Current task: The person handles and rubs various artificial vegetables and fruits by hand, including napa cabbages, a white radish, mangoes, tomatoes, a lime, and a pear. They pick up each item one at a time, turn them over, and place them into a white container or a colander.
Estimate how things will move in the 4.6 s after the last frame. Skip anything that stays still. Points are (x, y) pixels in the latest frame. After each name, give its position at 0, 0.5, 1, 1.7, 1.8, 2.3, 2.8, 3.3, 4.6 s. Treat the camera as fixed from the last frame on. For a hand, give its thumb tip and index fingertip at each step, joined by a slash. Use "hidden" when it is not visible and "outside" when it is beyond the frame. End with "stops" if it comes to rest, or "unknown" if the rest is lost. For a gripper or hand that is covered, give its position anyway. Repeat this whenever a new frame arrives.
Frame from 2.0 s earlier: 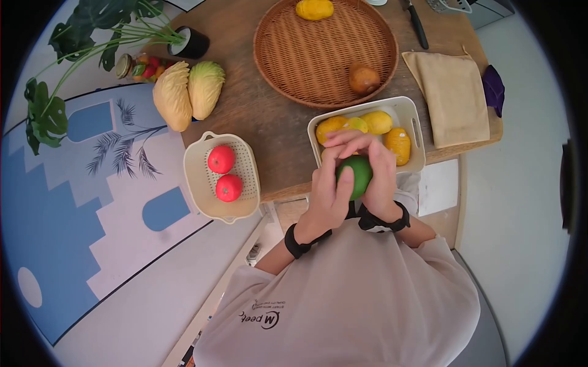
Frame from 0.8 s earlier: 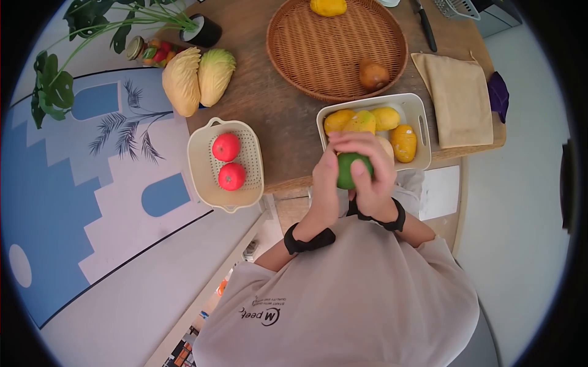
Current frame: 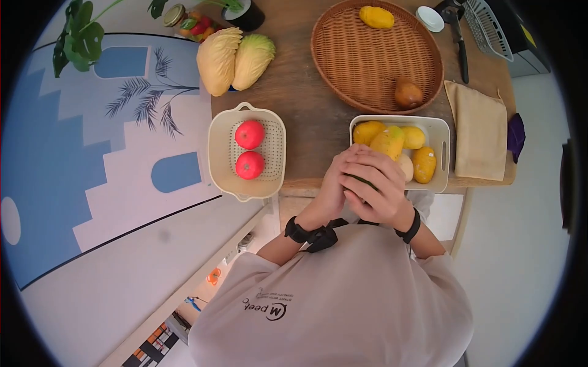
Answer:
green lime: (360, 182) (256, 147) (232, 159) stops
wrinkled golden-yellow mango: (377, 17) (377, 17) (377, 17) (396, 102) (413, 179) (425, 211) (406, 218) (379, 206) (411, 176)
left hand: (348, 150)/(365, 146) (260, 143)/(242, 132) (263, 149)/(244, 137) (366, 182)/(380, 174) (368, 177)/(391, 168) (400, 196)/(415, 185) (384, 189)/(402, 190) (355, 175)/(377, 173) (396, 146)/(407, 154)
right hand: (351, 186)/(349, 172) (372, 161)/(367, 126) (397, 55)/(386, 17) (389, 121)/(384, 78) (399, 196)/(405, 157) (414, 222)/(436, 206) (408, 220)/(407, 214) (368, 216)/(367, 196) (421, 177)/(414, 162)

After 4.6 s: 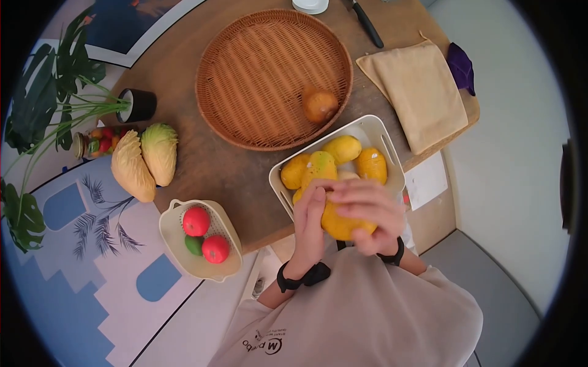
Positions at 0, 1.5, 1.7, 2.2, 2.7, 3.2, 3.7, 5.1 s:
wrinkled golden-yellow mango: (345, 220) (335, 235) (324, 233) (329, 235) (316, 253) (306, 235) (310, 243) (305, 245)
left hand: (316, 191)/(337, 186) (316, 225)/(322, 209) (307, 210)/(325, 205) (302, 218)/(317, 199) (298, 213)/(328, 211) (283, 210)/(306, 201) (291, 220)/(311, 202) (278, 220)/(298, 217)
right hand: (353, 224)/(340, 207) (334, 241)/(323, 231) (319, 269)/(306, 258) (316, 253)/(316, 231) (309, 287)/(300, 259) (309, 251)/(301, 234) (303, 254)/(296, 237) (311, 281)/(303, 282)

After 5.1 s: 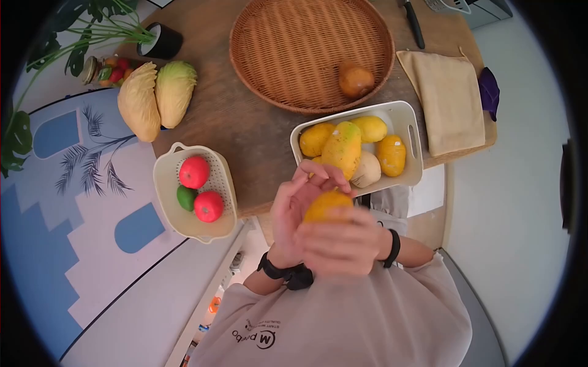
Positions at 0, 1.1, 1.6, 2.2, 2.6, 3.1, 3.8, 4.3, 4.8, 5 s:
wrinkled golden-yellow mango: (327, 210) (313, 221) (331, 198) (322, 202) (323, 221) (320, 225) (317, 241) (319, 218) (337, 205) (325, 221)
left hand: (298, 179)/(322, 179) (289, 185)/(321, 168) (297, 182)/(329, 168) (304, 178)/(337, 166) (304, 187)/(331, 184) (297, 177)/(319, 181) (310, 178)/(331, 184) (318, 190)/(338, 182) (306, 188)/(335, 175) (311, 184)/(343, 185)
right hand: (318, 256)/(309, 255) (317, 231)/(316, 219) (329, 216)/(327, 191) (328, 214)/(324, 189) (323, 239)/(306, 222) (315, 273)/(306, 262) (310, 264)/(305, 248) (306, 233)/(305, 226) (328, 226)/(328, 213) (322, 259)/(309, 259)

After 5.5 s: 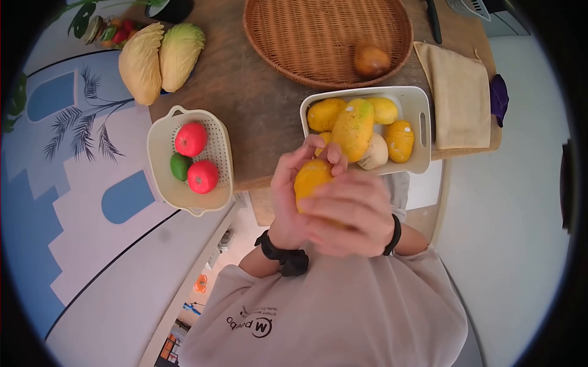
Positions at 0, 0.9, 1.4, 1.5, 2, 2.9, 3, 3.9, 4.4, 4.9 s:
wrinkled golden-yellow mango: (315, 187) (326, 194) (325, 192) (319, 203) (334, 185) (331, 178) (322, 187) (306, 195) (315, 196) (313, 198)
left hand: (299, 145)/(318, 147) (303, 154)/(326, 156) (304, 151)/(326, 153) (304, 162)/(324, 162) (311, 171)/(335, 155) (306, 159)/(336, 146) (312, 159)/(340, 151) (292, 146)/(310, 152) (294, 154)/(308, 154) (291, 153)/(322, 142)
right hand: (315, 231)/(308, 232) (353, 216)/(309, 207) (307, 245)/(298, 232) (313, 214)/(306, 195) (317, 209)/(312, 190) (313, 217)/(298, 201) (311, 227)/(292, 209) (295, 249)/(290, 238) (309, 218)/(305, 203) (328, 247)/(293, 239)

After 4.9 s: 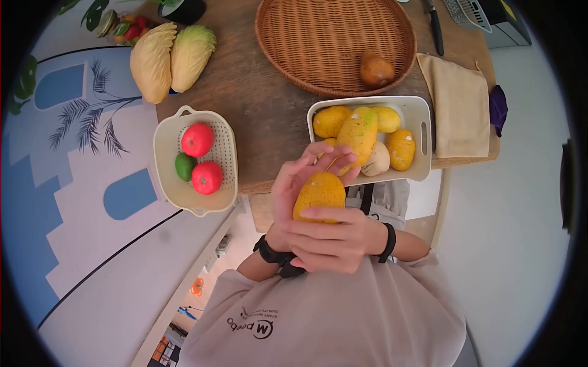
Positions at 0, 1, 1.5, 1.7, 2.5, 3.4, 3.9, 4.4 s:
wrinkled golden-yellow mango: (319, 199) (318, 193) (311, 187) (306, 186) (318, 186) (318, 189) (329, 190) (325, 184)
left hand: (299, 156)/(329, 146) (297, 154)/(324, 147) (296, 156)/(326, 148) (292, 149)/(313, 146) (288, 155)/(320, 146) (292, 161)/(318, 152) (302, 158)/(328, 153) (308, 166)/(336, 156)
right hand: (332, 249)/(298, 239) (352, 228)/(306, 211) (305, 208)/(299, 188) (309, 224)/(305, 208) (311, 212)/(302, 196) (313, 231)/(308, 213) (328, 211)/(327, 180) (317, 228)/(304, 209)

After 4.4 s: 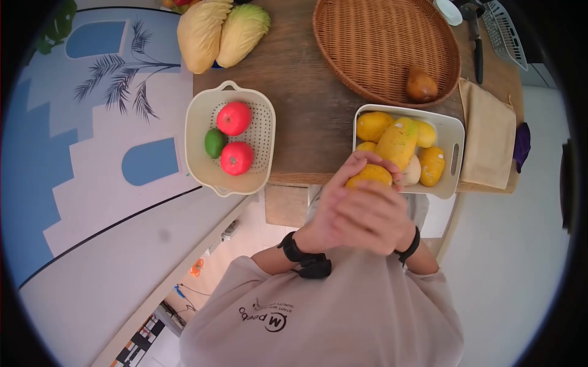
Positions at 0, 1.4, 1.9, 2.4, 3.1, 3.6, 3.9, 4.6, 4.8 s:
wrinkled golden-yellow mango: (368, 183) (334, 177) (263, 128) (274, 129) stops
smooth yellow lemon: (423, 134) (423, 134) (423, 134) (420, 133) (444, 138) (410, 191) (410, 199) (386, 207) (379, 203)
left hand: (355, 163)/(382, 159) (336, 187)/(333, 135) (277, 139)/(257, 115) (325, 151)/(320, 130) (407, 198)/(412, 188) (418, 218)/(419, 158) (418, 224)/(413, 159) (366, 160)/(401, 176) (376, 162)/(401, 187)
right hand: (347, 227)/(339, 205) (380, 179)/(378, 155) (418, 159)/(424, 143) (423, 152)/(432, 125) (440, 155)/(462, 134) (401, 208)/(428, 171) (396, 217)/(415, 180) (376, 210)/(385, 200) (371, 217)/(378, 210)

